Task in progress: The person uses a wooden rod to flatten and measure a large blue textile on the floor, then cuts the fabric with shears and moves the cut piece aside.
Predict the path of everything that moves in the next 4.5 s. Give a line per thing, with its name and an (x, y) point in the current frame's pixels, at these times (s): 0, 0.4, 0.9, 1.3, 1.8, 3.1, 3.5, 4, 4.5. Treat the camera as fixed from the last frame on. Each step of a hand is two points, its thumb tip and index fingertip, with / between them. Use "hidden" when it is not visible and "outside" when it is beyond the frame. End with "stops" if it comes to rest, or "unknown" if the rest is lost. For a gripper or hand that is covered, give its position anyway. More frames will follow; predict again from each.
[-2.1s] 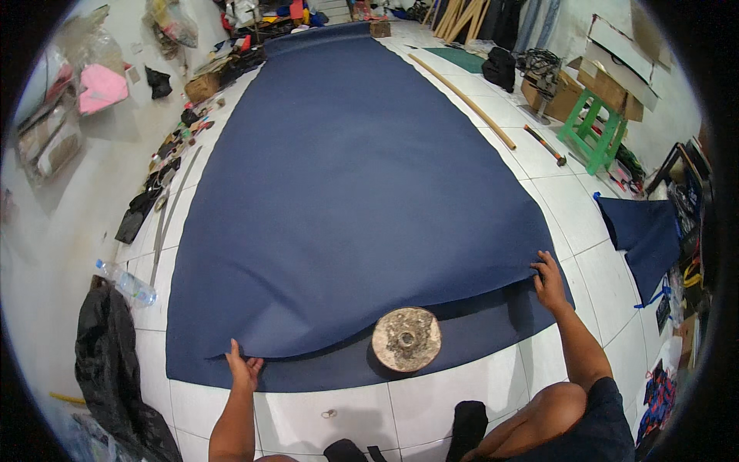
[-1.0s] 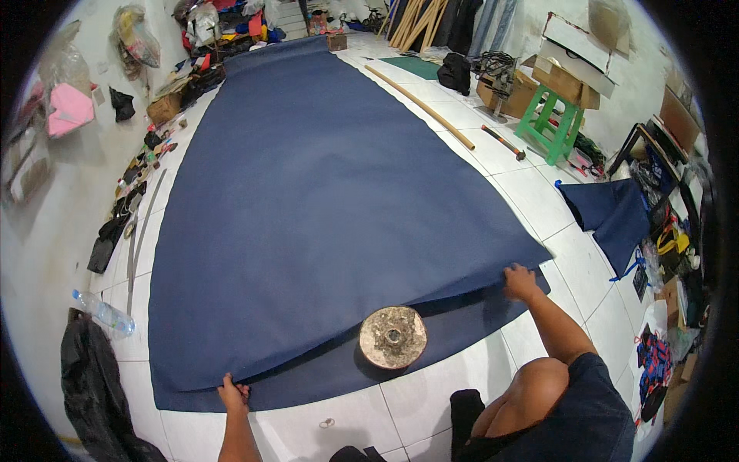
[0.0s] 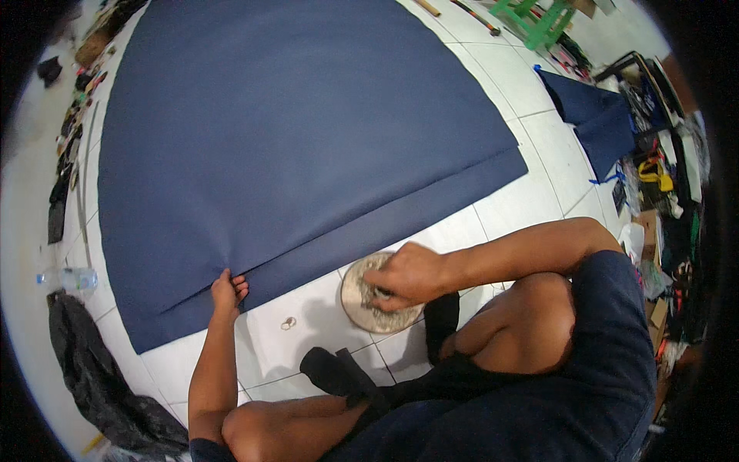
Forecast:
large navy blue fabric sheet: (271, 81) (281, 50) (291, 38) (283, 36) (300, 36) (327, 44) (332, 49) (301, 51) (231, 130)
round red tin can: (379, 293) (385, 318) (390, 308) stops
left hand: (223, 270)/(233, 275) (213, 267)/(227, 282) (198, 273)/(206, 279) (208, 297)/(212, 307) (219, 307)/(219, 314) (213, 313)/(217, 322) (211, 314)/(214, 324) (222, 317)/(223, 324) (184, 333)/(192, 339)
right hand: (377, 301)/(380, 280) (374, 300)/(368, 280) (435, 167)/(440, 147) (438, 180)/(442, 158) (448, 197)/(453, 175) (512, 159)/(514, 159) (510, 160)/(516, 153) (422, 234)/(416, 218) (445, 226)/(438, 208)

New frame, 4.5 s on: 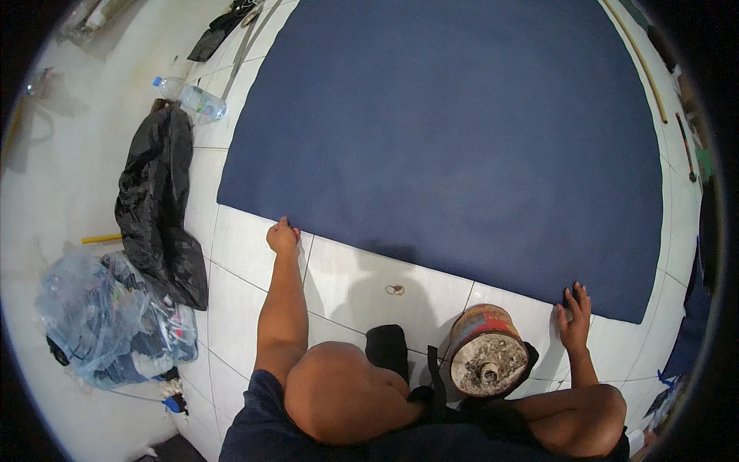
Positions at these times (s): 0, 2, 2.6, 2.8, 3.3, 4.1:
large navy blue fabric sheet: (462, 81) (428, 13) stops
round red tin can: (487, 352) (487, 352) (482, 341) (512, 316) (537, 254) (541, 249)
left hand: (281, 215)/(285, 225) (383, 259)/(382, 234) (390, 253)/(391, 230) (390, 255)/(391, 230) (392, 263)/(393, 234) (370, 302)/(334, 229)
right hand: (561, 310)/(568, 291) (568, 297)/(572, 275) (485, 370)/(494, 353) (516, 334)/(535, 323) (526, 269)/(543, 252) unknown

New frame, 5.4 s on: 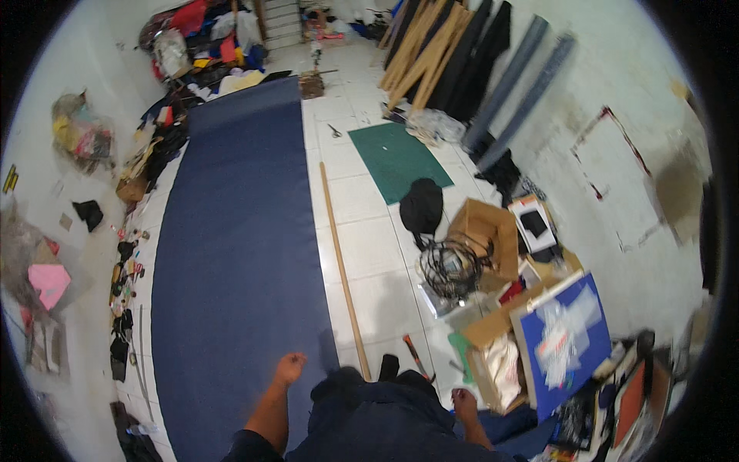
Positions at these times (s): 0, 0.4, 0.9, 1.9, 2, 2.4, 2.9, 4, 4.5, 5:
large navy blue fabric sheet: (237, 260) (237, 260) (237, 260) (237, 260) (237, 260) (237, 260) (237, 260) (261, 202) (261, 214) (261, 214)
left hand: (305, 357)/(302, 356) (311, 339)/(309, 342) (302, 176)/(299, 183) (310, 109)/(309, 115) (327, 114)/(325, 118) (374, 87)/(378, 89) (329, 147)/(327, 150) (315, 163)/(310, 163) (309, 174)/(303, 175) (309, 174)/(303, 175)
right hand: (453, 391)/(456, 397) (457, 217)/(463, 222) (437, 227)/(442, 235) (338, 98)/(336, 101) (338, 94)/(337, 97) (358, 78)/(363, 80) (303, 145)/(308, 148) (301, 147)/(305, 147) (309, 157)/(305, 158) (308, 159)/(306, 161)

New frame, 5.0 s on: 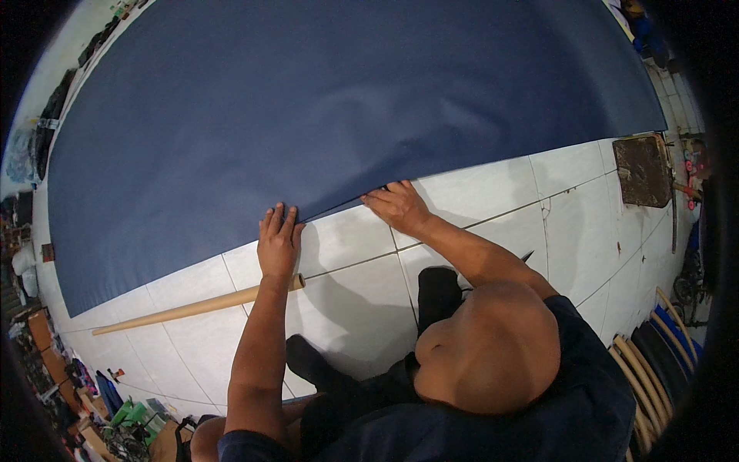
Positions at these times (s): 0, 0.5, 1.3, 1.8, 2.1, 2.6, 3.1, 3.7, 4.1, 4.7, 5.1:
large navy blue fabric sheet: (277, 98) (108, 179) stops
long tan rod: (187, 310) (187, 310) (187, 310) (192, 300) (187, 281) (157, 192) (180, 249) (145, 159) (178, 77) (357, 3) (206, 77)
left hand: (301, 226)/(292, 208) (265, 229)/(235, 211) (246, 222)/(221, 215) (191, 296)/(176, 315) (182, 280)/(170, 301) (186, 234)/(167, 241) (155, 267)/(147, 269) (174, 242)/(156, 253) (171, 246)/(154, 256) (213, 223)/(185, 225) (213, 222)/(184, 224)
right hand: (374, 203)/(364, 199) (400, 191)/(398, 169) (377, 202)/(370, 182) (398, 200)/(388, 175) (279, 287)/(249, 256) (257, 190)/(245, 168) (250, 214)/(232, 198) (193, 163)/(187, 145) (260, 115)/(261, 93) (450, 146)/(463, 127) (332, 154)/(333, 124)

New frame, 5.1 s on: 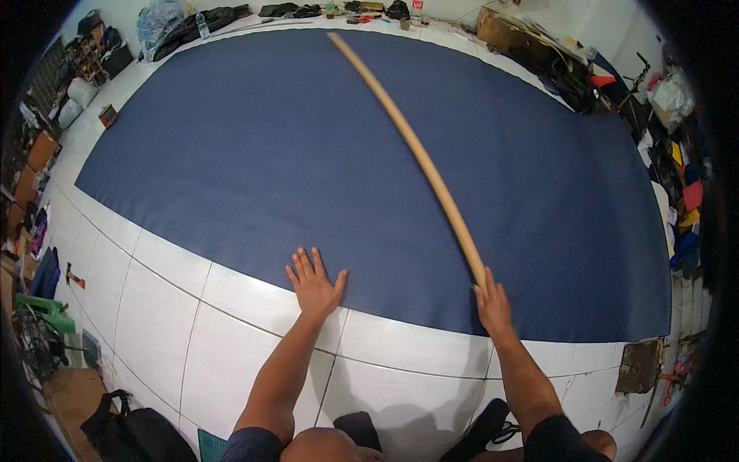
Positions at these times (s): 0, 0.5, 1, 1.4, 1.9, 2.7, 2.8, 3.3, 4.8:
long tan rod: (421, 156) (257, 258) (225, 319) stops
black tailor's shears: (507, 432) (507, 432) (507, 432) (507, 432) (525, 427) (533, 387) (521, 379) (513, 368) (508, 335)
left hand: (344, 272)/(311, 250) (286, 284)/(263, 282) (243, 317)/(211, 314) (257, 286)/(242, 270) (405, 291)/(405, 269) (470, 344)/(476, 334) (474, 340)/(479, 331) (481, 338)/(485, 329) (473, 341)/(478, 334)
right hand: (479, 289)/(490, 268) (401, 342)/(395, 316) (433, 317)/(447, 292) (545, 365)/(552, 354) (491, 433)/(497, 441) (495, 418)/(494, 419) (491, 409)/(486, 415) (482, 388)/(476, 398) (476, 355)/(472, 370)

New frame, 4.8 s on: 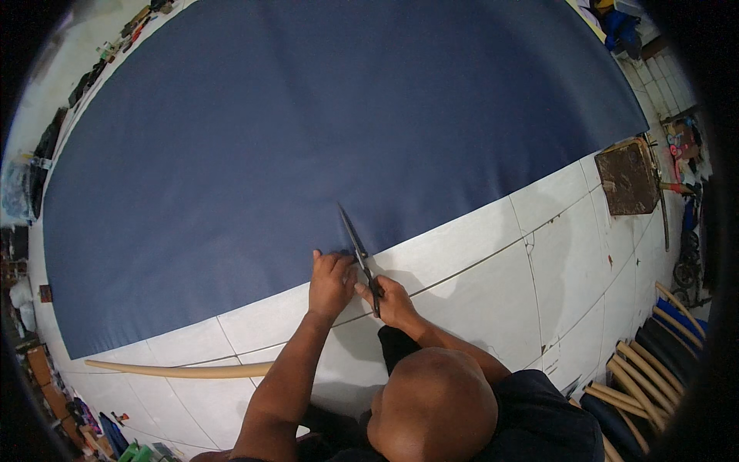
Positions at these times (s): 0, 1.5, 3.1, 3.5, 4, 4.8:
black tailor's shears: (363, 259) (321, 163) (273, 54) (278, 54) (271, 34) (261, 7)
left hand: (351, 270)/(351, 260) (376, 291)/(363, 257) (303, 127)/(275, 109) (308, 134)/(277, 119) (316, 148)/(282, 129) (285, 108)/(266, 106)
right hand: (357, 287)/(373, 297) (315, 186)/(332, 208) (275, 71)/(286, 86) (276, 80)/(289, 96) (266, 53)/(278, 69) (258, 23)/(268, 35)

